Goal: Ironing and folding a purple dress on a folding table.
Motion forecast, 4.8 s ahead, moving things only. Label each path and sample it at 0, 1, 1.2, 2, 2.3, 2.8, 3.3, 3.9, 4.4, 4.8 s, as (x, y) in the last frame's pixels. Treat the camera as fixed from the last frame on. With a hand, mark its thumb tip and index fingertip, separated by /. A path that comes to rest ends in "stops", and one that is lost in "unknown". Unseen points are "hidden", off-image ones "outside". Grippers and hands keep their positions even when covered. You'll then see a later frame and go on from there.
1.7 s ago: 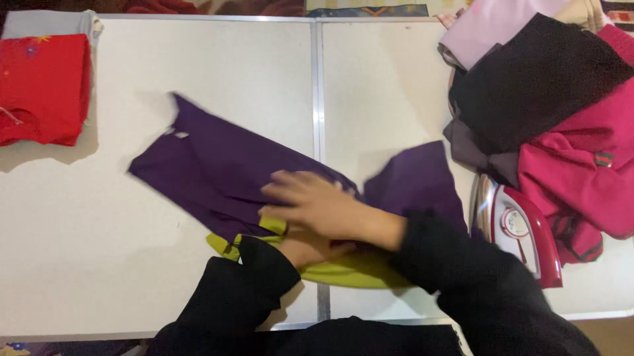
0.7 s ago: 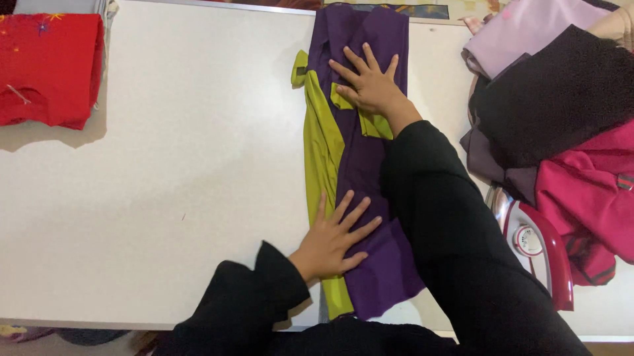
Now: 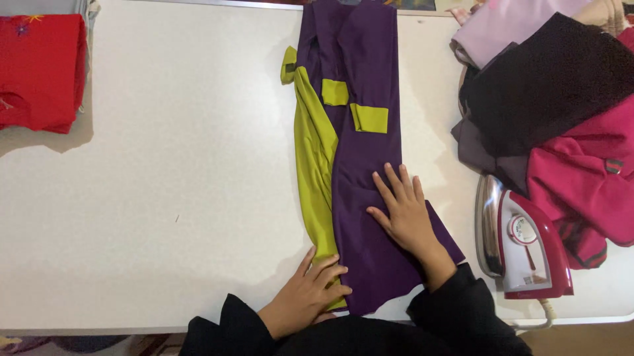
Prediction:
purple and lime green dress: (355, 158) (352, 160) (356, 163) (345, 140) (344, 132) (341, 98) (342, 112) (349, 149) stops
red and white iron: (521, 237) (521, 237) (521, 237) (521, 237) (521, 237) (521, 237) (521, 237) (521, 237) (518, 232) (458, 223)
left hand: (338, 310)/(345, 283) (305, 297)/(309, 280) (299, 288)/(313, 274) (298, 107)/(291, 97) (299, 112)/(294, 92) (284, 53)/(249, 21) (347, 151)/(336, 115) (295, 160)/(286, 138) (284, 166)/(278, 160) (302, 228)/(292, 230)
right hand: (367, 210)/(375, 173) (385, 318)/(374, 290) (396, 300)/(388, 282) (402, 97)/(385, 97) (397, 108)/(397, 89) (403, 51)/(428, 28) (341, 133)/(345, 101) (415, 158)/(442, 126) (530, 229)/(546, 210) (483, 231)/(478, 196)

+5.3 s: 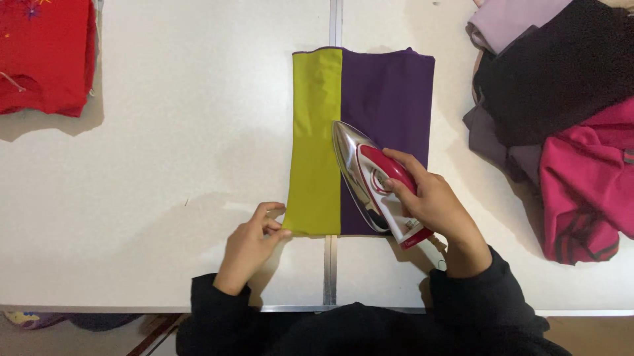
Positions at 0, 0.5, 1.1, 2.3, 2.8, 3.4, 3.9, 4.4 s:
red and white iron: (380, 183) (379, 182) (345, 97) (393, 154) (360, 135) (316, 199) (318, 195) (372, 129)
left hand: (291, 233)/(281, 206) (290, 139)/(280, 121) (290, 143)/(278, 115) (342, 165)/(330, 134) (283, 154)/(278, 130) (248, 132)/(241, 115) (247, 132)/(240, 115) (332, 162)/(333, 137)
right hand: (387, 182)/(386, 153) (386, 181)/(376, 152) (336, 94)/(329, 62) (405, 148)/(402, 115) (373, 125)/(367, 88) (308, 218)/(306, 170) (310, 212)/(311, 167) (386, 117)/(393, 81)

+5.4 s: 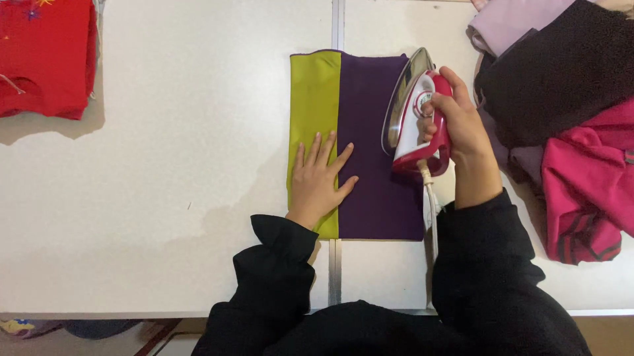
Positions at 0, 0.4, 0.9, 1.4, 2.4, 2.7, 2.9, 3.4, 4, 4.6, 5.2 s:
purple and lime green dress: (360, 145) (360, 145) (360, 145) (363, 162) (376, 39) (357, 80) (352, 136) (359, 155) (353, 147) stops
red and white iron: (416, 117) (417, 207) (493, 203) (522, 209) stops
left hand: (358, 178)/(353, 145) (356, 176)/(351, 144) (355, 178)/(351, 146) (332, 160)/(320, 122) (333, 16)/outside (298, 140)/(328, 119) (302, 210)/(321, 185) (303, 151)/(297, 130) (286, 114)/(280, 85) (348, 161)/(340, 130) (333, 149)/(310, 116)
right hand: (433, 101)/(441, 71) (429, 210)/(429, 174) (509, 203)/(509, 168) (450, 171)/(478, 130) (460, 23)/outside (421, 136)/(418, 111) (415, 201)/(390, 188) (406, 137)/(410, 110) (397, 103)/(397, 96) (355, 136)/(364, 105) (362, 127)/(374, 98)

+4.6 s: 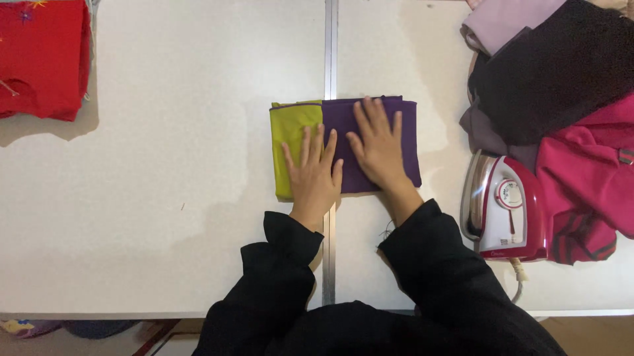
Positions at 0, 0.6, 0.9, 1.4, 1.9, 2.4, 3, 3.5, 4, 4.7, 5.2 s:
red and white iron: (505, 206) (505, 206) (505, 206) (505, 206) (505, 206) (505, 206) (505, 206) (505, 206) (505, 206) (505, 206) (493, 211)
left hand: (341, 161)/(333, 130) (327, 149)/(303, 117) (324, 147)/(304, 113) (324, 145)/(306, 113) (323, 146)/(306, 113) (323, 146)/(306, 113) (302, 137)/(282, 110) (288, 136)/(276, 120) (285, 133)/(279, 113) (290, 135)/(277, 107) (284, 132)/(281, 117)
right hand: (349, 136)/(357, 105) (355, 127)/(367, 98) (355, 126)/(369, 98) (356, 126)/(371, 98) (356, 127)/(370, 99) (356, 126)/(371, 98) (362, 130)/(378, 101) (351, 140)/(368, 103) (356, 134)/(369, 101) (507, 198)/(526, 173) (512, 202)/(519, 177)

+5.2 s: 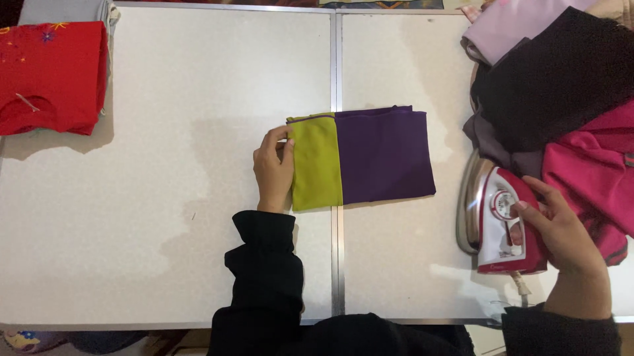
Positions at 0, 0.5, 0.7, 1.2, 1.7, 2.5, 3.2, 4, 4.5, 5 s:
red and white iron: (501, 216) (360, 187) (324, 163) (325, 182) (363, 139) (422, 137) (410, 200) (362, 192) (375, 146) (388, 214)
left hand: (292, 141)/(289, 126) (278, 133)/(270, 112) (258, 130)/(249, 112) (240, 129)/(237, 113) (328, 146)/(326, 117) (346, 158)/(339, 129) (304, 141)/(288, 119) (303, 143)/(296, 124) (332, 153)/(326, 128) (341, 154)/(327, 125)
right hand: (519, 207)/(525, 182) (360, 184)/(345, 152) (317, 154)/(306, 126) (305, 179)/(300, 150) (361, 122)/(356, 98) (430, 122)/(428, 98) (423, 193)/(412, 161) (361, 184)/(355, 147) (381, 130)/(378, 101) (397, 210)/(389, 173)

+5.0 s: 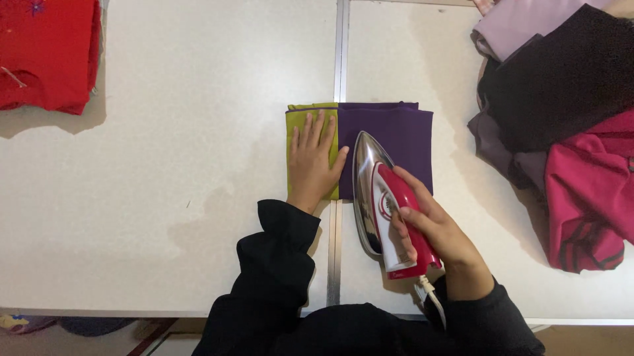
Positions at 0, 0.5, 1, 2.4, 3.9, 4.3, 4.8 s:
red and white iron: (392, 210) (424, 138) (426, 208) (323, 145) (411, 161) (423, 163) (399, 161)
left hand: (346, 147)/(333, 115) (347, 149)/(339, 119) (348, 150)/(340, 119) (233, 124)/(229, 102) (347, 152)/(336, 118) (347, 151)/(335, 118) (338, 146)/(332, 118)
right hand: (402, 207)/(395, 168) (440, 124)/(443, 95) (437, 207)/(433, 168) (308, 118)/(313, 93) (417, 156)/(415, 119) (437, 153)/(429, 123) (406, 150)/(399, 121)

